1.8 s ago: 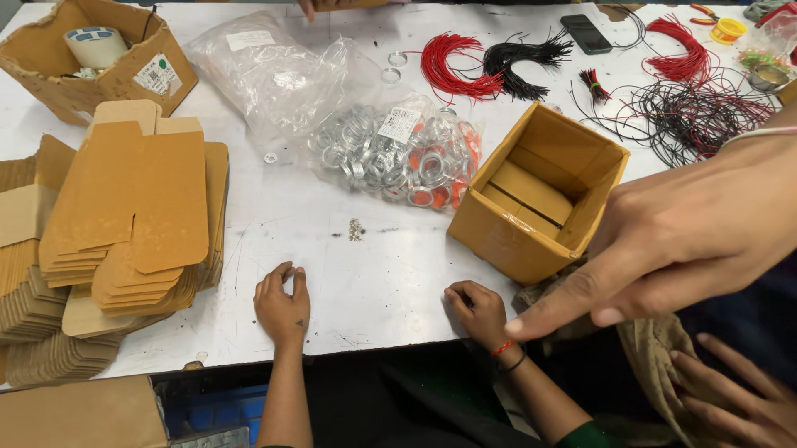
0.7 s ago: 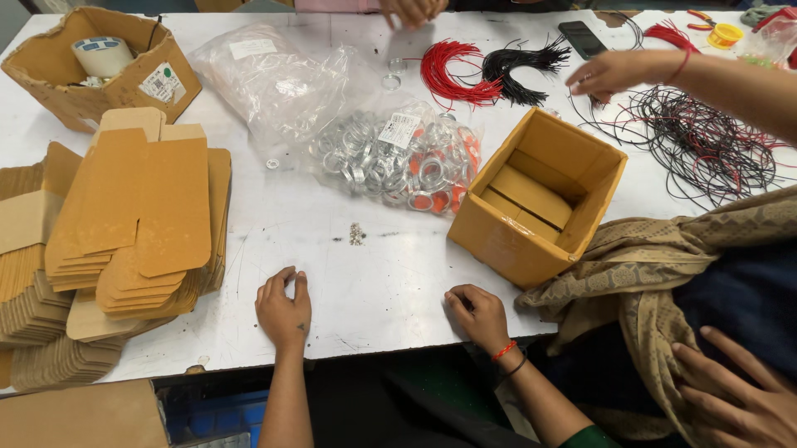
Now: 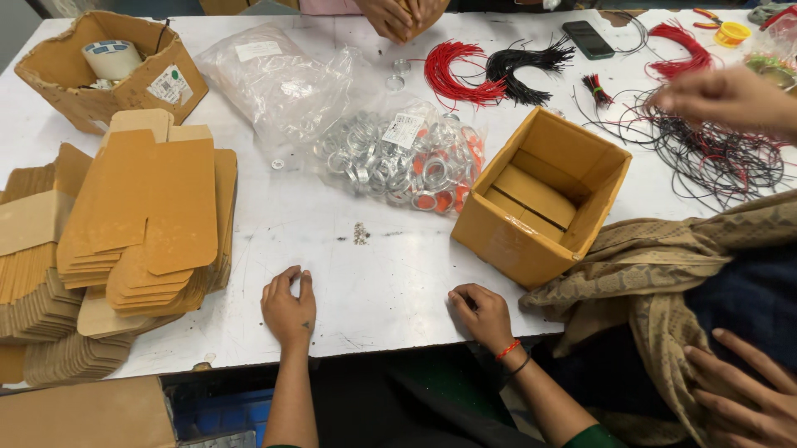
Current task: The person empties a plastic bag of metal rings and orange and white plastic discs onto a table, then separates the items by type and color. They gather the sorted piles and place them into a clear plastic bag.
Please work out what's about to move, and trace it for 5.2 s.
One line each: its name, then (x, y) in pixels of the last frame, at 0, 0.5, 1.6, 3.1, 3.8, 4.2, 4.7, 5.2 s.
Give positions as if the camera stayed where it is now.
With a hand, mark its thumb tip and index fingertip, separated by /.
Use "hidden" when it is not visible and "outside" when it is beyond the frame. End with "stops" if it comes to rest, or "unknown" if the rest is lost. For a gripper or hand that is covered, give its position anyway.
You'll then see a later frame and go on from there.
clear plastic bag of metal rings and discs: (396, 158) (396, 158) (396, 158) (314, 149) (366, 193) (408, 220) (398, 232) (299, 200)
left hand: (307, 273)/(300, 271) (301, 274)/(294, 272) (260, 138)/(256, 147) (288, 222)/(332, 199) (279, 211)/(312, 186) (313, 223)/(338, 203) (309, 229)/(308, 216) (236, 194)/(202, 186)
right hand: (454, 296)/(457, 295) (447, 295)/(450, 293) (377, 290)/(382, 291) (341, 57)/(326, 53) (438, 148)/(421, 138) (496, 194)/(483, 175) (494, 207)/(478, 190) (386, 174)/(369, 170)

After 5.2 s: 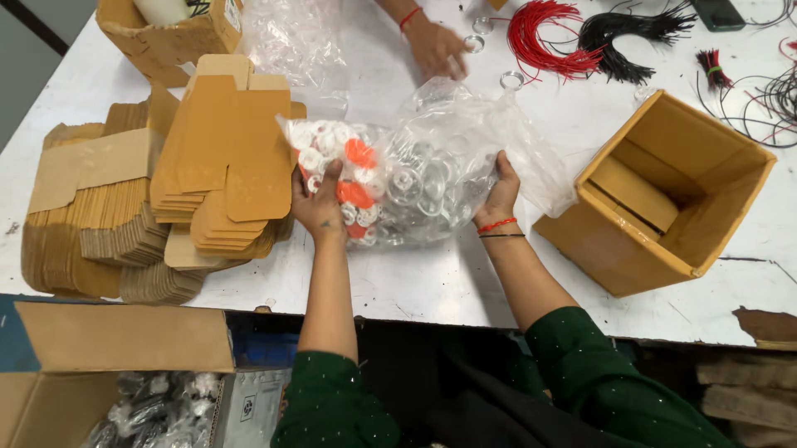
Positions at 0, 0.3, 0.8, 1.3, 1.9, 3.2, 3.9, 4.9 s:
clear plastic bag of metal rings and discs: (411, 174) (407, 186) (410, 200) (404, 210) (399, 218) (414, 179) (414, 179) (401, 176)
handful of metal rings: hidden hidden hidden hidden hidden (505, 147) (557, 143) (562, 147)
left hand: (339, 160)/(301, 148) (344, 141)/(326, 141) (347, 173)/(316, 164) (366, 211)/(342, 186) (346, 215)/(332, 194) (349, 214)/(322, 202) (357, 223)/(329, 212) (351, 212)/(324, 203)
right hand: (503, 149)/(481, 143) (490, 204)/(478, 205) (529, 132)/(516, 126) (459, 203)/(429, 173) (449, 233)/(431, 202) (488, 157)/(507, 139) (546, 122)/(579, 103) (484, 201)/(471, 203)

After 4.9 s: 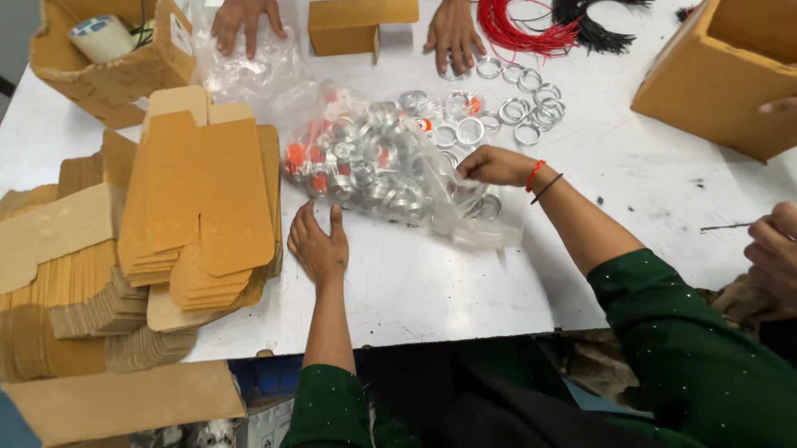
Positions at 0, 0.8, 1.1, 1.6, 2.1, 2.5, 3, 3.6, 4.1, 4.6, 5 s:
handful of metal rings: hidden hidden hidden hidden hidden (476, 176) (549, 115) (555, 125) hidden hidden hidden
small bunch of metal rings: hidden hidden hidden hidden hidden (475, 222) (475, 222) (455, 213) (463, 212) (509, 196) (551, 171)
right hand: (469, 178)/(456, 182) (415, 227)/(402, 213) (404, 217)/(398, 206) (394, 204)/(391, 191) (395, 191)/(388, 174) (473, 191)/(471, 159) (536, 128)/(553, 96) (465, 247)/(454, 214) (469, 249)/(464, 230) (500, 215)/(510, 197) (541, 169)/(548, 157)

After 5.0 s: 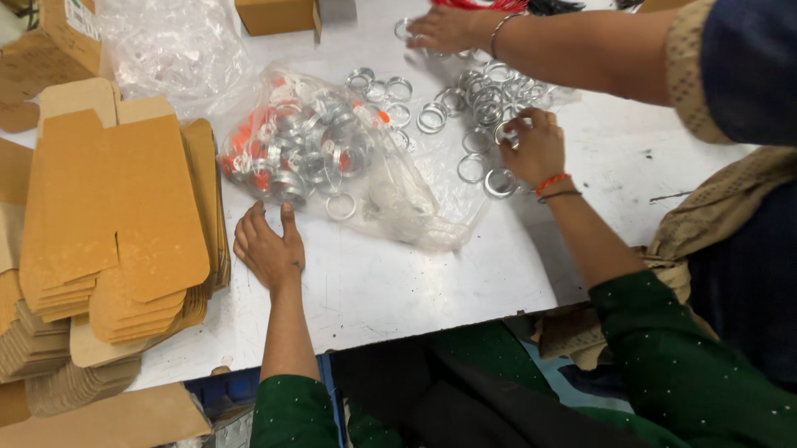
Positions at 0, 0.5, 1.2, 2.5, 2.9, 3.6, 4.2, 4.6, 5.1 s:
clear plastic bag of metal rings and discs: (336, 156) (336, 156) (336, 156) (332, 190) (343, 190) stops
handful of metal rings: hidden hidden hidden (393, 189) (378, 188) (418, 176) (448, 168) (546, 149) (538, 158)
left hand: (288, 206)/(260, 204) (288, 201)/(260, 198) (395, 196)/(350, 173) (323, 247)/(324, 243) stops
right hand: (496, 145)/(503, 132) (483, 159)/(492, 156) (438, 205)/(445, 179) (409, 203)/(410, 179) (432, 198)/(419, 177) (554, 199)/(507, 211) (515, 183)/(486, 174) (539, 145)/(568, 113) (566, 199)/(553, 182)

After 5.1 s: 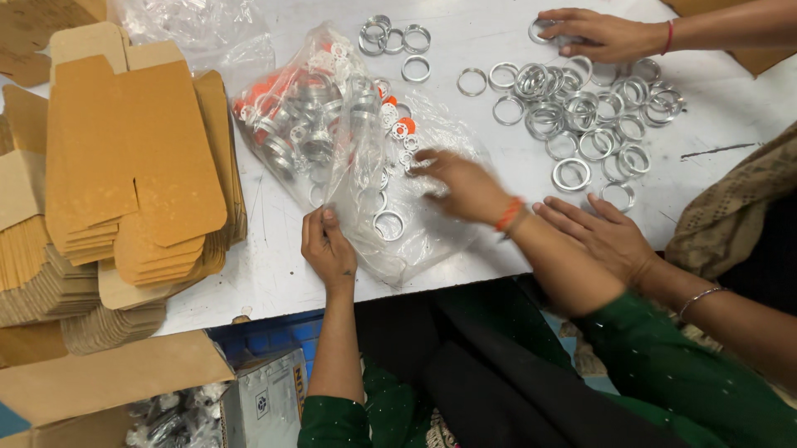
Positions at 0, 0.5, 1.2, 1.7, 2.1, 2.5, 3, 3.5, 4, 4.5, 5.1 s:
clear plastic bag of metal rings and discs: (355, 152) (348, 156) (346, 149) (352, 151) (354, 151) (356, 148) (358, 148) (371, 144) (367, 140) stops
stack of metal rings: hidden (380, 208) (425, 210) (431, 208) (432, 208) (433, 207) (434, 206) (609, 93) (556, 107) (559, 102) hidden
left hand: (328, 210)/(332, 205) (320, 209)/(322, 208) (320, 205)/(324, 204) (325, 203)/(330, 200) (328, 203)/(333, 201) (329, 203)/(336, 201) (332, 199)/(337, 198) (343, 194)/(348, 191) (337, 190)/(343, 192) (347, 184)/(349, 180) (349, 191)/(353, 190)
right hand: (588, 163)/(575, 144) (583, 198)/(539, 200) (419, 208)/(420, 204) (424, 200)/(429, 195) (426, 200)/(429, 194) (427, 200)/(430, 194) (436, 196)/(433, 192) (597, 100)/(605, 77) (540, 116)/(554, 94) (408, 179)/(391, 163) (357, 159)/(339, 124)

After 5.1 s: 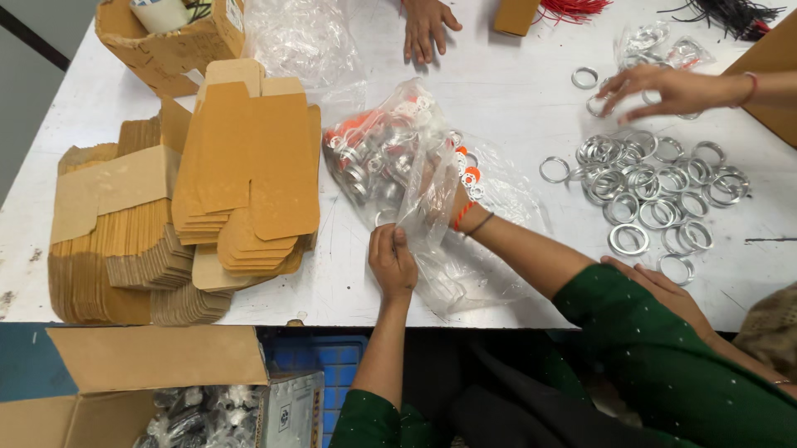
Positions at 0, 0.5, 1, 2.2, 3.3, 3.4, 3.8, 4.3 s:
handful of metal rings: hidden hidden (516, 191) (585, 181) (603, 183) hidden hidden hidden
small stack of metal rings: hidden hidden hidden (455, 251) (495, 204) (550, 188) (631, 166) (641, 175)
left hand: (399, 228)/(402, 228) (394, 224)/(397, 227) (370, 224)/(378, 226) (367, 220)/(376, 225) (366, 222)/(375, 227) (367, 223)/(376, 228) (364, 225)/(371, 229) (361, 228)/(370, 232)
right hand: (408, 200)/(398, 166) (404, 217)/(394, 192) (523, 198)/(527, 191) (585, 182)/(588, 170) (497, 217)/(488, 205) (556, 195)/(551, 175) (637, 166)/(631, 156) (691, 169)/(683, 148)

